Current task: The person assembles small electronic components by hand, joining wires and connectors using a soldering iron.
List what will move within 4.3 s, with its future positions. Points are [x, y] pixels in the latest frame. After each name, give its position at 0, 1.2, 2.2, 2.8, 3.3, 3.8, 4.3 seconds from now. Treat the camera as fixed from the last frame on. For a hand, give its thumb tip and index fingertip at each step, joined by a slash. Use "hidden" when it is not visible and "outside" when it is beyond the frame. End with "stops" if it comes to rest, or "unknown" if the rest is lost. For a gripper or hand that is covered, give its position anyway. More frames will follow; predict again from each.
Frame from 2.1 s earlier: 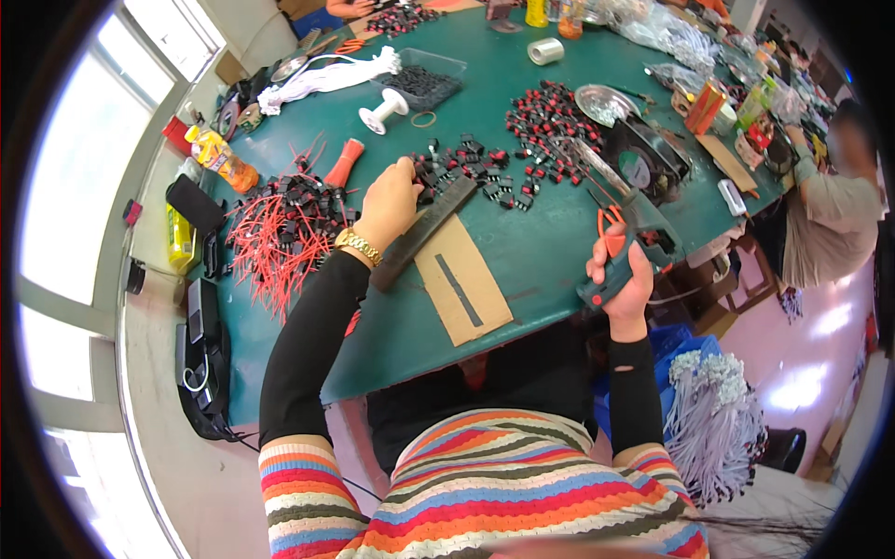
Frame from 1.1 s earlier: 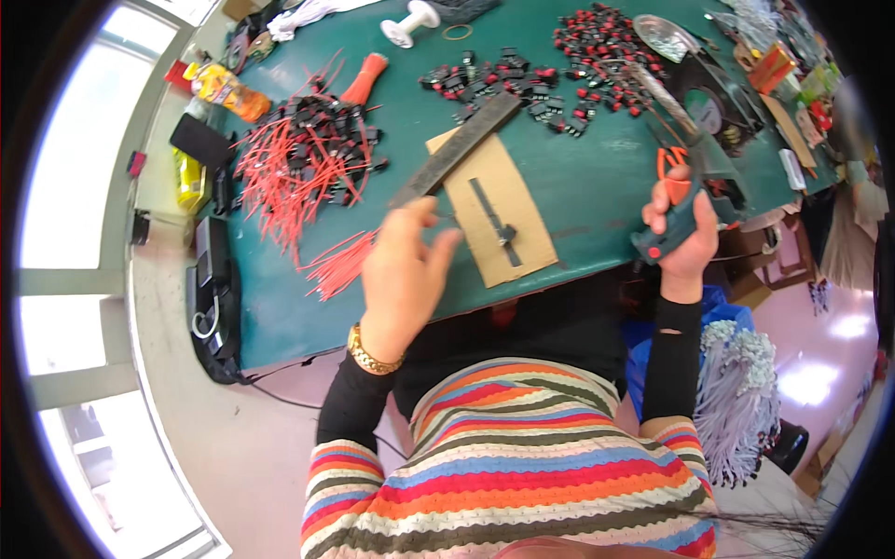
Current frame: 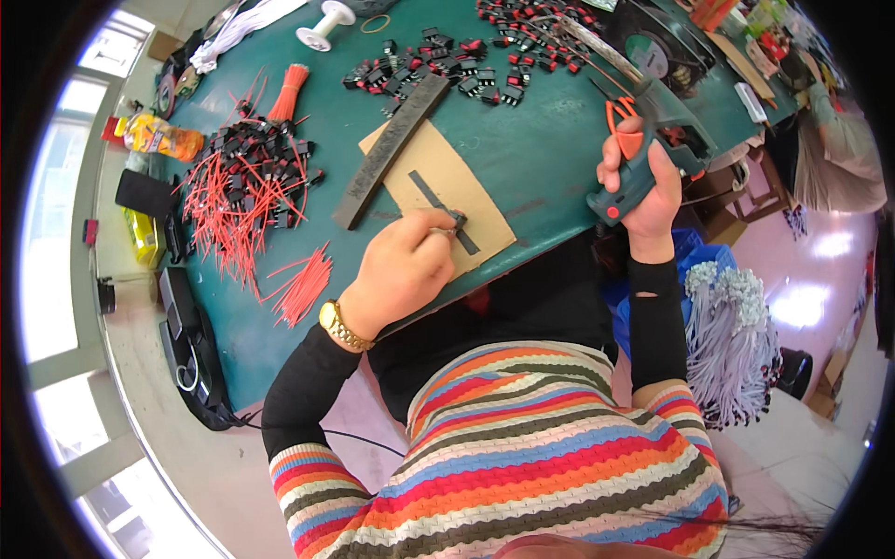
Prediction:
green soldering gun: [653, 98] [545, 322] [534, 322] [532, 325] [578, 317] [602, 285] [622, 279]
left hand: [443, 248]/[446, 250] [439, 245]/[437, 248] [433, 245]/[433, 247] [435, 248]/[434, 250] [436, 246]/[432, 250] [434, 247]/[432, 249] [244, 193]/[241, 200]
right hand: [658, 145]/[624, 127] [541, 346]/[536, 333] [532, 345]/[531, 335] [524, 348]/[533, 328] [559, 331]/[556, 322] [578, 320]/[571, 292] [599, 315]/[584, 290]

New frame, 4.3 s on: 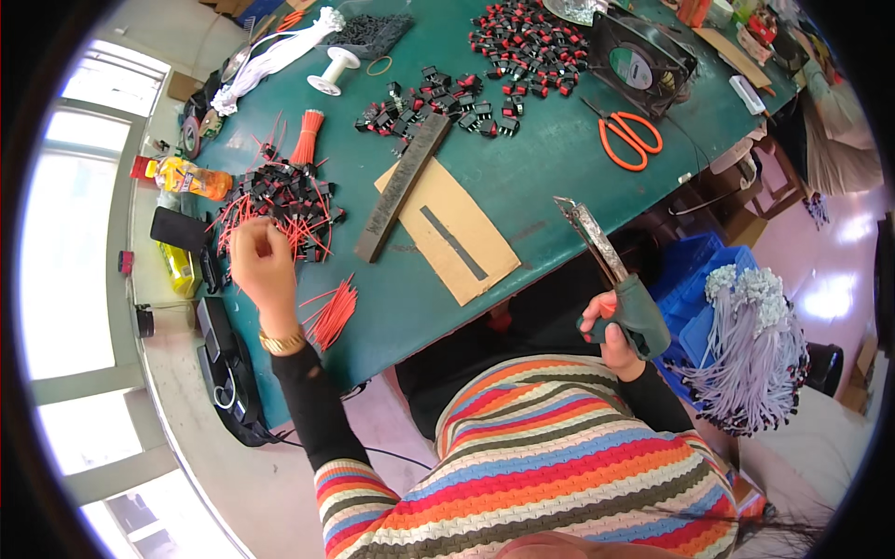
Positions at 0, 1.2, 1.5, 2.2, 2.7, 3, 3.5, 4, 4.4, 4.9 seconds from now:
green soldering gun: [629, 291] [642, 279] [638, 271] [637, 272] [632, 276] [626, 277] [613, 295] [570, 343] [557, 340] [599, 343]
black and red rocker switch: hidden [398, 162] [466, 253] [467, 255] [467, 255] [467, 255] [469, 253] [466, 251] [473, 258] [474, 256]
short red wire: hidden hidden hidden hidden hidden [440, 284] [459, 268] [456, 263] [460, 260] [472, 263]
left hand: [275, 230]/[273, 236] [400, 164]/[401, 147] [464, 264]/[467, 240] [377, 277]/[358, 260] [327, 293]/[323, 297] [420, 289]/[420, 286] [457, 285]/[451, 289] [450, 273]/[448, 275] [454, 274]/[454, 276] [465, 267]/[461, 264]
right hand: [608, 328]/[595, 305] [619, 316]/[611, 291] [618, 313]/[608, 287] [617, 316]/[606, 290] [613, 323]/[602, 296] [606, 325]/[596, 297] [592, 339]/[584, 311] [562, 377]/[557, 360] [552, 368]/[549, 349] [567, 374]/[564, 350]

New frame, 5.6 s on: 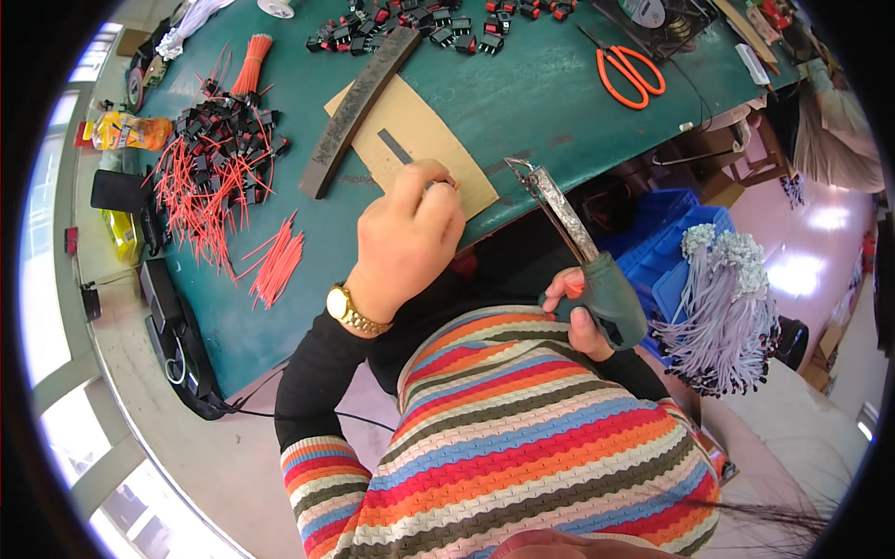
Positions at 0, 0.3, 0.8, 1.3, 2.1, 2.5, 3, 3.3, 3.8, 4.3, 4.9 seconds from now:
green soldering gun: [598, 270] [601, 273] [595, 284] [561, 298] [533, 297] [533, 300] [529, 298] [528, 298] [564, 305] [729, 233] hidden
black and red rocker switch: [447, 183] [442, 187] [447, 185] [446, 187] [445, 188] [444, 188] [444, 191] [445, 190] [446, 189] [452, 186] [325, 179]
left hand: [450, 193]/[445, 199] [412, 199]/[401, 202] [422, 211]/[415, 220] [416, 210]/[411, 219] [416, 210]/[411, 219] [416, 212]/[408, 219] [418, 211]/[409, 220] [417, 208]/[411, 216] [418, 205]/[412, 216] [425, 204]/[419, 213] [296, 199]/[292, 198]
right hand: [570, 315]/[566, 279] [572, 318]/[570, 281] [568, 327]/[563, 295] [545, 333]/[536, 308] [525, 318]/[526, 306] [527, 320]/[526, 305] [525, 319]/[525, 297] [522, 316]/[531, 298] [544, 319]/[545, 299] [695, 272]/[696, 237] unknown

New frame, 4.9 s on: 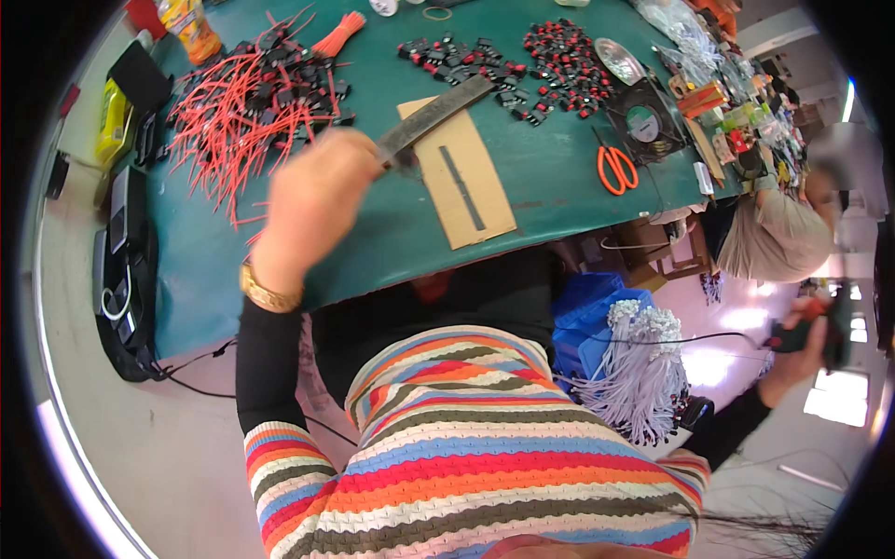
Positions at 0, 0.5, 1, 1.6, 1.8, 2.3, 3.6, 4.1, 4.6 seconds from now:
green soldering gun: [839, 305] [647, 290] [604, 271] [573, 260] [589, 275] [604, 255] [581, 251] [579, 262] [568, 268]
black and red rocker switch: hidden hidden hidden hidden [426, 51] [457, 187] [469, 202] stops
left hand: [364, 166]/[367, 162] [256, 84]/[247, 82] [305, 197]/[295, 195] [409, 66]/[388, 60] [426, 65]/[408, 52] [458, 201]/[457, 181] [425, 232]/[431, 207] [433, 237]/[446, 222] [440, 236]/[445, 234]
right hand: [817, 319]/[814, 295] [624, 318]/[616, 294] [584, 308]/[578, 279] [552, 293]/[547, 275] [565, 305]/[560, 287] [582, 289]/[576, 262] [558, 286]/[554, 258] [556, 290]/[552, 267] [547, 299]/[546, 280]

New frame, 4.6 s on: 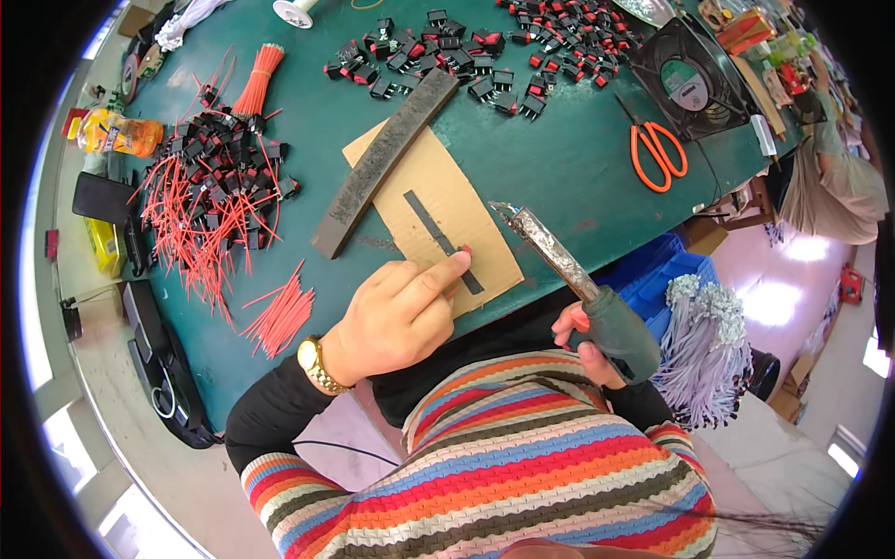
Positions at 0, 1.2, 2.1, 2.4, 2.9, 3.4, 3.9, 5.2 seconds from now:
green soldering gun: [600, 305] [594, 351] [617, 333] [604, 337] [562, 350] [552, 353] [552, 353] [575, 353]
black and red rocker switch: [463, 253] [462, 266] [445, 257] [449, 252] [450, 251] [448, 253] [448, 253] hidden
left hand: [436, 297]/[437, 302] [438, 284]/[428, 289] [431, 274]/[427, 287] [424, 272]/[414, 291] [432, 274]/[424, 281] stops
right hand: [575, 344]/[571, 327] [560, 374]/[559, 362] [589, 367]/[584, 339] [577, 364]/[570, 346] [548, 371]/[542, 360] [543, 369]/[539, 357] [531, 377]/[537, 355] [552, 370]/[550, 354]

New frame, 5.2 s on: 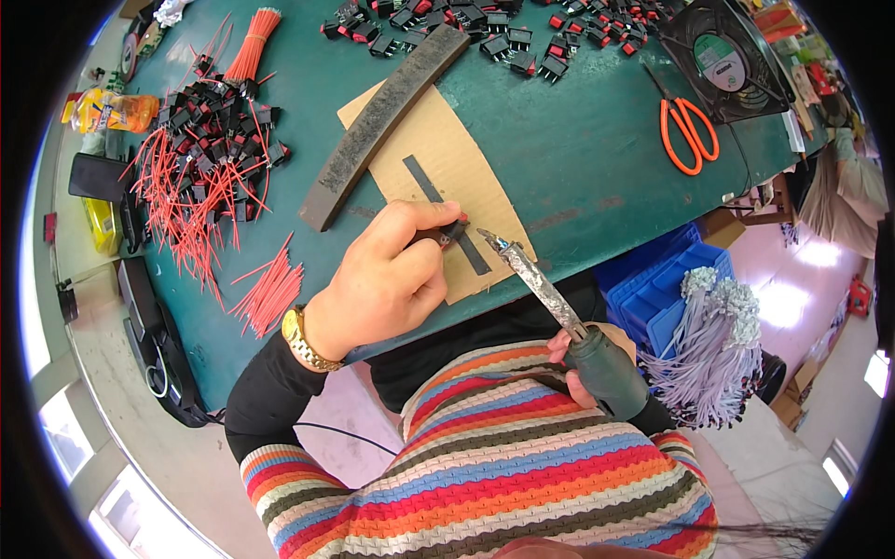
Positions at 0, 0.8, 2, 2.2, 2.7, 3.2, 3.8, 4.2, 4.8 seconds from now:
green soldering gun: [586, 344] [742, 152] [725, 141] [730, 145] [737, 149] [740, 154] [737, 151] [740, 155] [647, 295]
black and red rocker switch: hidden hidden [368, 141] [431, 198] [470, 229] [462, 229] [464, 225] stops
right hand: [561, 360]/[559, 343] [735, 189]/[709, 154] [713, 210]/[684, 164] [714, 210]/[685, 165] [722, 220]/[692, 169] [726, 225]/[694, 170] [724, 218]/[695, 164] [726, 220]/[696, 166] [616, 343]/[618, 304]

